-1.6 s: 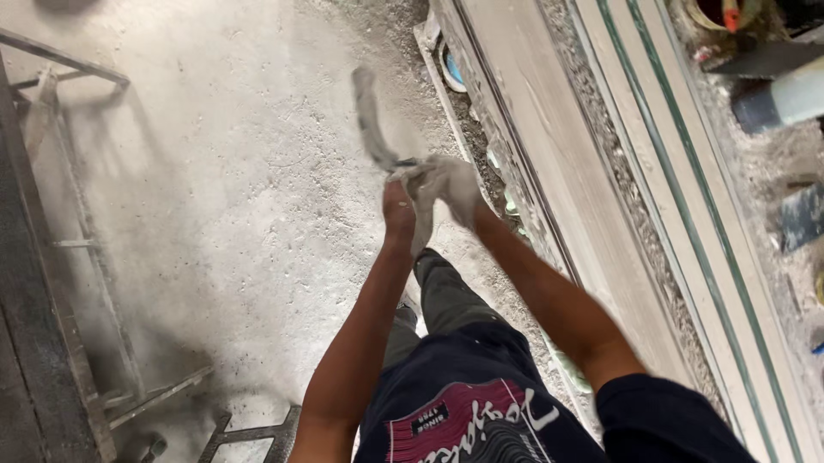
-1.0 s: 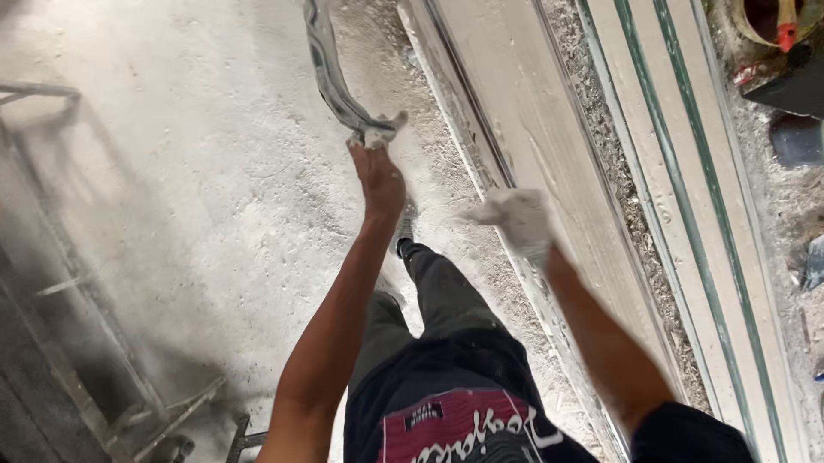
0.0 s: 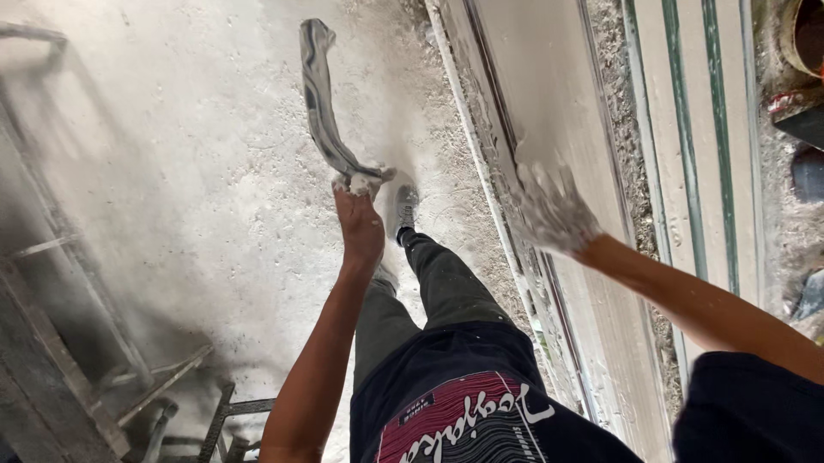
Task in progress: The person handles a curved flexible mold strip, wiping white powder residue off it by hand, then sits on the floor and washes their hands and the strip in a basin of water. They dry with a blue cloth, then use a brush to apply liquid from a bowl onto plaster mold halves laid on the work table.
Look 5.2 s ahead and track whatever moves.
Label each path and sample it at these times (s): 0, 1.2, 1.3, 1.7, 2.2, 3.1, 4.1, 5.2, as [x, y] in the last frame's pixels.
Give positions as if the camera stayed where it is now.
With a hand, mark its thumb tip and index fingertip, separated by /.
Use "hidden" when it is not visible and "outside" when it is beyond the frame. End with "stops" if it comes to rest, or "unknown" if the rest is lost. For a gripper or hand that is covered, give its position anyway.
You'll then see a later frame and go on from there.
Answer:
curved gray scraper strip: [319, 113] [327, 110] [325, 107] [328, 126] [326, 122] [405, 59] outside [518, 116]
left hand: [362, 189]/[377, 180] [364, 175]/[373, 162] [370, 175]/[374, 161] [367, 191]/[376, 179] [364, 187]/[368, 175] [399, 148]/[399, 135] [406, 8]/outside [456, 157]/[459, 136]
right hand: [515, 223]/[516, 177] [526, 217]/[529, 223] [534, 208]/[535, 195] [517, 147]/[539, 84] [523, 144]/[545, 76] [557, 186]/[566, 153] unknown

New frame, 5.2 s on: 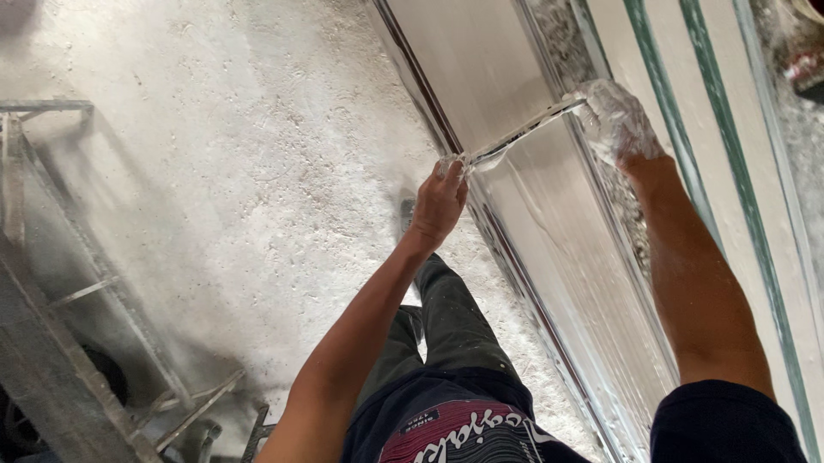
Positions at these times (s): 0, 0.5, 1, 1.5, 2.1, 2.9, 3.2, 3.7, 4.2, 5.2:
curved gray scraper strip: [521, 130] [564, 196] [610, 294] [655, 392] outside outside outside outside outside outside
left hand: [463, 180]/[462, 159] [509, 230]/[505, 212] [554, 322]/[553, 308] [604, 413]/[602, 401] outside outside outside outside outside outside
right hand: [576, 105]/[574, 92] [618, 182]/[616, 174] [659, 281]/[656, 271] [700, 383]/[697, 374] outside outside outside outside outside outside

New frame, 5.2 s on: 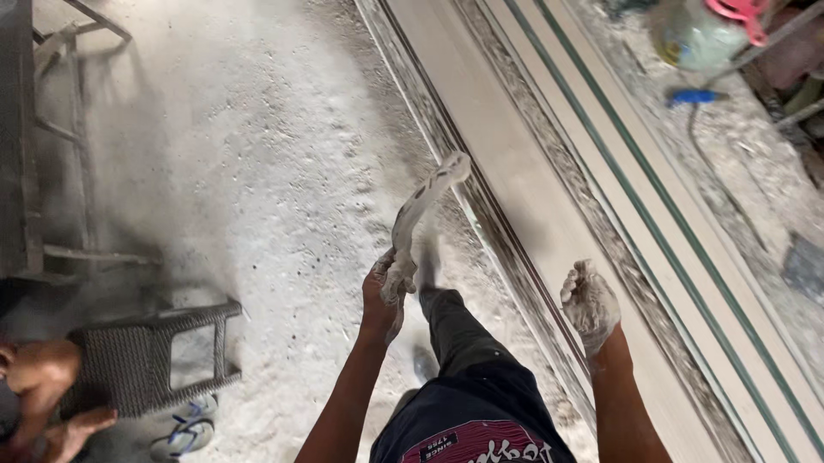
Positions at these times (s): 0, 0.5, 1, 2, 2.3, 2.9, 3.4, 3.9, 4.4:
curved gray scraper strip: [411, 213] [307, 24] outside outside outside outside outside [419, 35] [468, 113]
left hand: [400, 265]/[401, 248] [299, 70]/[304, 64] outside outside outside outside outside [380, 54]/[382, 41] [433, 130]/[431, 116]
right hand: [593, 262]/[580, 266] [473, 17]/[455, 46] outside outside outside outside outside [457, 28]/[448, 17] [505, 100]/[498, 94]

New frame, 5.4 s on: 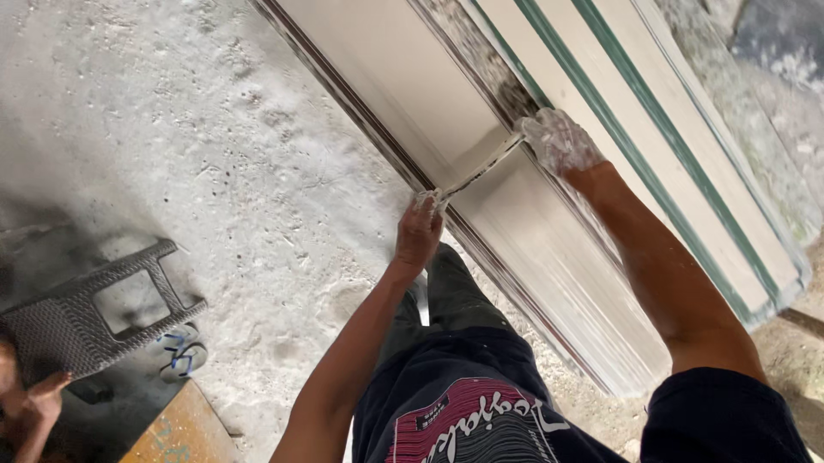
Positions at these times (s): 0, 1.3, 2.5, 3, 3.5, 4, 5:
curved gray scraper strip: [483, 168] [721, 401] [464, 344] [425, 264] [198, 117] outside outside
left hand: [442, 208]/[435, 188] [660, 425]/[654, 404] [472, 411]/[462, 394] [441, 322]/[429, 311] [269, 156]/[285, 152] outside outside
right hand: [531, 135]/[507, 109] [788, 419]/[771, 402] [644, 367]/[614, 348] [453, 307]/[444, 309] [317, 113]/[302, 124] outside outside

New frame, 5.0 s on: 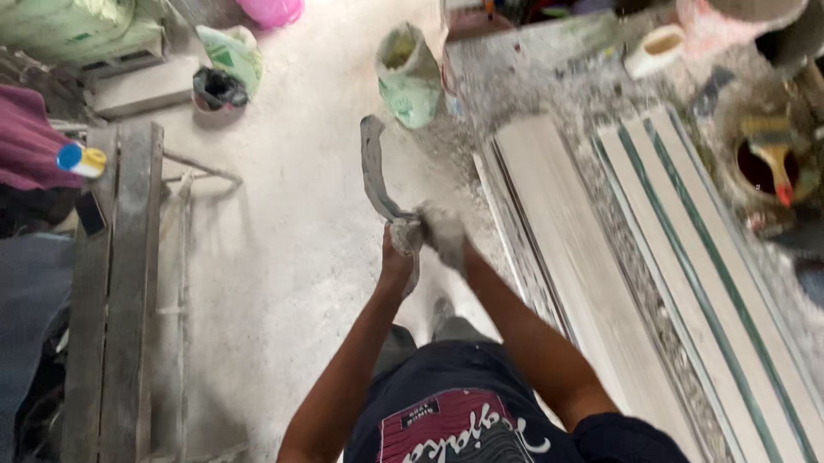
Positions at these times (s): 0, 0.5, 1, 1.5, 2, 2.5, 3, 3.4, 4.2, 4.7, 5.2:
curved gray scraper strip: [373, 177] [296, 43] [309, 33] [426, 63] [459, 95] [451, 104] hidden hidden [473, 89] hidden hidden
left hand: [411, 221]/[411, 210] [328, 85]/[328, 77] [315, 63]/[319, 66] [411, 70]/[407, 76] [454, 98]/[452, 102] [460, 107]/[463, 108] [479, 101]/[484, 99] [484, 98]/[490, 92] [493, 73]/[497, 57] [477, 92]/[474, 100] [488, 108]/[488, 109]
right hand: [420, 197]/[408, 203] [352, 100]/[345, 118] [436, 80]/[429, 93] [462, 80]/[447, 86] [482, 80]/[471, 82] [491, 82]/[487, 84] [495, 68]/[498, 73] [465, 84]/[472, 85] [481, 94]/[490, 92] [488, 72]/[497, 77] [482, 75]/[491, 81]

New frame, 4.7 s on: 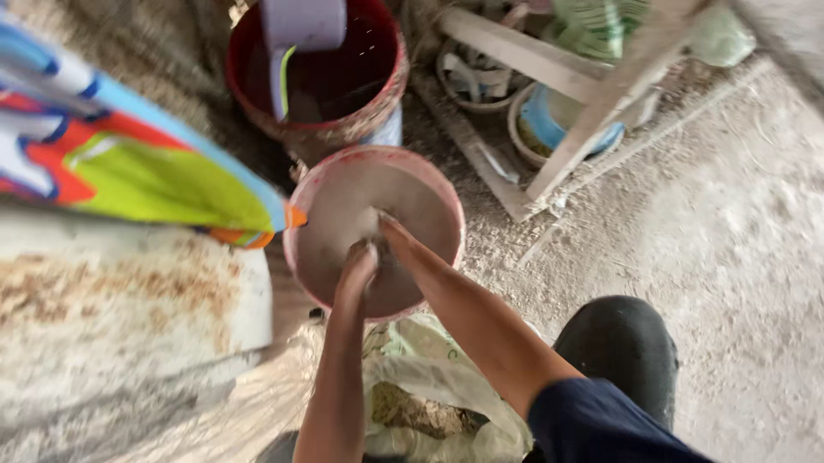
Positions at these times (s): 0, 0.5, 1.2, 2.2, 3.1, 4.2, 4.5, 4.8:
left hand: [374, 231]/[382, 238] [398, 207]/[393, 210] [372, 200]/[374, 210] [375, 206]/[372, 201] [378, 228]/[370, 221] [365, 205]/[370, 213] [370, 201]/[372, 208] [377, 202]/[381, 210]
right hand: [344, 211]/[346, 196] [348, 225]/[353, 208] [333, 222]/[339, 207] [347, 200]/[346, 211] [348, 216]/[350, 219] [346, 203]/[336, 212] [368, 233]/[367, 241] [379, 240]/[391, 239]

